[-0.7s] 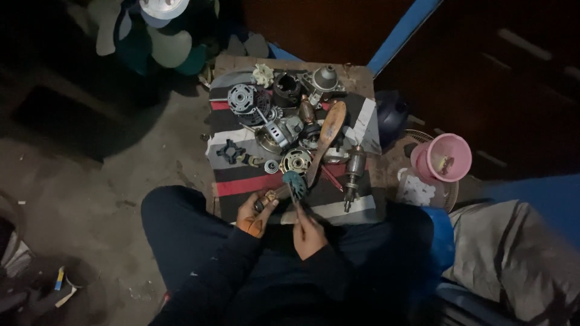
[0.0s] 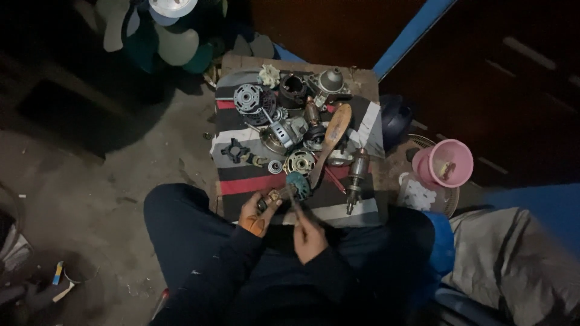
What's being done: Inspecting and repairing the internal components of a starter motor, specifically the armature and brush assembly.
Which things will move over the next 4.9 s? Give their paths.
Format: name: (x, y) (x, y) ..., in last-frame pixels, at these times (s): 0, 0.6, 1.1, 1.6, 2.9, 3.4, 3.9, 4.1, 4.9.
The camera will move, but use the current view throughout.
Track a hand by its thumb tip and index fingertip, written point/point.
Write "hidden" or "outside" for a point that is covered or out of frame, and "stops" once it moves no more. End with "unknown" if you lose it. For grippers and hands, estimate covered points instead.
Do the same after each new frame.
thin metal file: (295, 206) (297, 203) (296, 205) (306, 198) (294, 209) (303, 202) stops
left hand: (284, 200)/(272, 194) (280, 198)/(271, 195) (279, 198)/(269, 193) (281, 205)/(274, 191) (277, 214)/(268, 208) (284, 204)/(281, 198) (294, 213)/(283, 197) stops
right hand: (297, 227)/(295, 208) (294, 224)/(294, 203) (293, 226)/(293, 207) (308, 217)/(307, 202) (302, 226)/(302, 229) (309, 222)/(309, 207) (313, 225)/(309, 215) stops

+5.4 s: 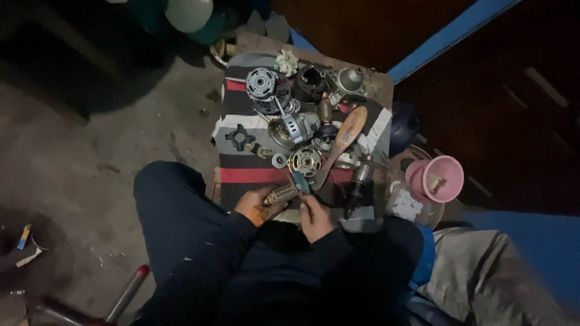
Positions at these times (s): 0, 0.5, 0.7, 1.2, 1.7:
thin metal file: (296, 190) (298, 202) (298, 192) (297, 192) (298, 205)
right hand: (304, 207)/(299, 201) (303, 215)/(298, 207) (303, 213)/(301, 206) (304, 212)/(297, 207) (304, 219)/(300, 212)

